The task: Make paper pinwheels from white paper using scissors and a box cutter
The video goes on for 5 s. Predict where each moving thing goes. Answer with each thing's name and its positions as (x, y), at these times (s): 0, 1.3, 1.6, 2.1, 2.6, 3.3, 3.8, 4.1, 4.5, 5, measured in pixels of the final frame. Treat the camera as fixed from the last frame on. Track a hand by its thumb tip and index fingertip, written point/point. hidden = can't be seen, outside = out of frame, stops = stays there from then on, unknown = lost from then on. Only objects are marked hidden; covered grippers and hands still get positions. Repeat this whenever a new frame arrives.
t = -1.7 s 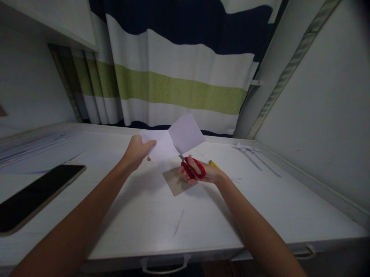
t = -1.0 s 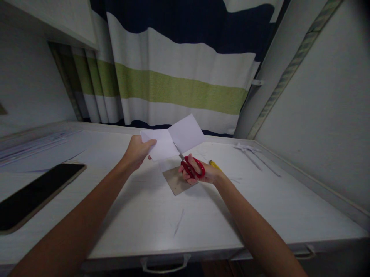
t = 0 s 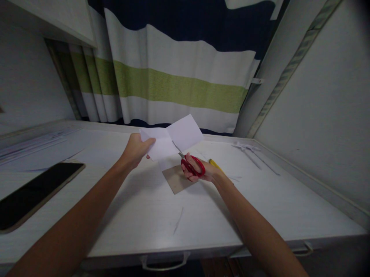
folded white paper: (159, 142) (160, 142) (160, 142) (155, 144) (160, 147) (160, 147) (162, 146) (162, 149) (161, 148) (165, 151)
white paper piece: (185, 133) (185, 134) (185, 134) (176, 139) (182, 142) (188, 142) (192, 135) (188, 139) (190, 143) (197, 142)
left hand: (156, 141)/(156, 141) (157, 140)/(157, 142) (157, 141)/(156, 143) (151, 140)/(144, 146) (157, 143)/(151, 150) (159, 145)/(157, 145) (160, 145)/(159, 141) (158, 145)/(156, 146) (158, 145)/(156, 149) (163, 148)/(164, 146)
right hand: (186, 154)/(184, 170) (185, 155)/(188, 171) (187, 155)/(189, 171) (186, 161)/(190, 166) (180, 166)/(184, 160) (191, 154)/(179, 176) (191, 153)/(178, 173) (191, 152)/(178, 176) (191, 154)/(181, 178) (192, 153)/(181, 174)

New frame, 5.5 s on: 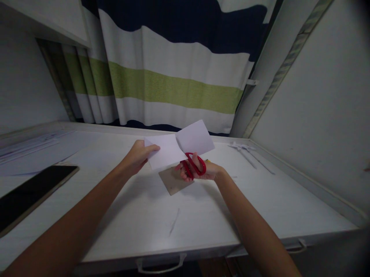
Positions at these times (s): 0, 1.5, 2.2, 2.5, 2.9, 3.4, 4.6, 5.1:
white paper piece: (195, 138) (191, 138) (190, 139) (189, 139) (189, 141) (189, 145) (197, 142) (200, 139)
right hand: (191, 151)/(177, 171) (190, 150)/(180, 171) (187, 152)/(183, 170) (187, 152)/(185, 170) (187, 152)/(183, 169) (188, 159)/(180, 169) (190, 161)/(180, 167) (190, 158)/(180, 165)

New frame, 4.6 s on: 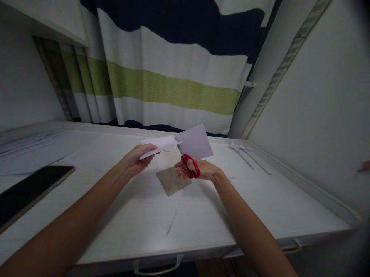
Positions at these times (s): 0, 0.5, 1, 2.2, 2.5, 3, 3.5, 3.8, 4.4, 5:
red-handled scissors: (188, 162) (188, 161) (189, 163) (191, 153) (194, 150) (187, 155) (185, 160) (185, 160) (186, 155) (189, 153)
folded white paper: (161, 145) (163, 145) (166, 150) (165, 151) (166, 155) (165, 155) (162, 153) (162, 153) (160, 152) (158, 149)
white paper piece: (194, 142) (197, 139) (192, 139) (171, 168) stops
left hand: (157, 150)/(158, 146) (161, 151)/(161, 148) (166, 151)/(165, 149) (162, 150)/(162, 149) (163, 152)/(164, 150) (163, 151)/(162, 149) (160, 149)/(158, 147) (159, 148)/(158, 147) (158, 147)/(157, 144) (157, 145)/(156, 143)
right hand: (187, 161)/(177, 168) (187, 159)/(177, 166) (190, 153)/(175, 165) (193, 146)/(183, 159) (187, 148)/(184, 153) (183, 151)/(185, 162) (184, 155)/(178, 167) (184, 156)/(176, 167) (178, 158)/(179, 165) (187, 156)/(191, 154)

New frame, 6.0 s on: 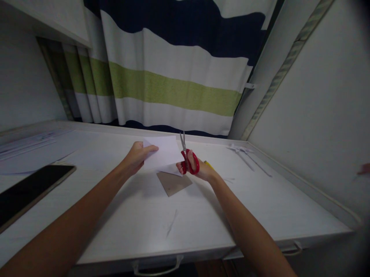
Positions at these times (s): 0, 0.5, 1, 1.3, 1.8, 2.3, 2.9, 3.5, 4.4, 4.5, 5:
red-handled scissors: (188, 157) (187, 160) (188, 161) (188, 162) (188, 162) (189, 161) (197, 151) (188, 155) (197, 150) (198, 149) (201, 148)
folded white paper: (162, 152) (165, 154) (167, 155) (168, 156) (169, 156) (169, 156) (170, 157) (167, 156) (174, 144) (176, 143) (180, 140)
left hand: (160, 148)/(160, 146) (162, 150)/(163, 148) (163, 151)/(165, 149) (164, 152)/(166, 149) (165, 152)/(166, 149) (166, 153)/(167, 150) (167, 153)/(167, 153) (166, 150)/(166, 151) (161, 142)/(169, 146) (163, 144)/(171, 148) (165, 144)/(176, 151)
right hand: (190, 150)/(182, 165) (188, 153)/(179, 174) (190, 150)/(178, 174) (191, 150)/(178, 174) (191, 150)/(180, 172) (190, 151)/(178, 171) (196, 144)/(190, 156) (182, 154)/(185, 157) (187, 151)/(190, 152) (188, 150)/(191, 152) (191, 147)/(194, 148)

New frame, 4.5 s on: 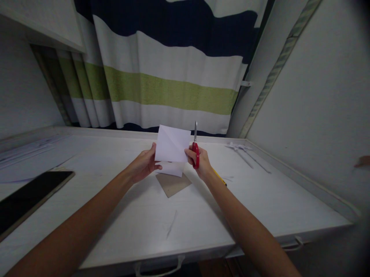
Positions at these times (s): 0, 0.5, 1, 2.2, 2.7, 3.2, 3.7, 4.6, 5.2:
red-handled scissors: (195, 149) (199, 148) (200, 147) hidden (202, 151) (188, 155) (189, 151) (175, 171) (176, 169)
folded white paper: (173, 144) (177, 141) (179, 139) (172, 150) (181, 143) (156, 144) (152, 144) (159, 140) (162, 143)
left hand: (160, 146)/(169, 150) (162, 146)/(173, 152) (164, 147)/(175, 151) (163, 155)/(160, 145) (161, 152)/(164, 148) (138, 143)/(138, 142) (133, 142)/(132, 150) (137, 142)/(140, 142) (140, 143)/(144, 145)

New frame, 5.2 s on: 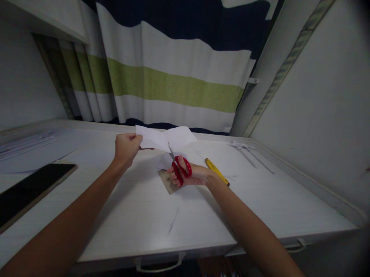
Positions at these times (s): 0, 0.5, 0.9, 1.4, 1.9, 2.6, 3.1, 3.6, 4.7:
folded white paper: (165, 138) (166, 139) (166, 139) (166, 139) (166, 138) (165, 138) (164, 139) (163, 137) (158, 137)
right hand: (178, 155)/(171, 173) (178, 156)/(169, 173) (179, 154)/(170, 172) (180, 153)/(170, 173) (180, 154)/(170, 172) (181, 153)/(170, 172) (178, 156)/(169, 172) (178, 156)/(173, 171) (177, 156)/(178, 170)

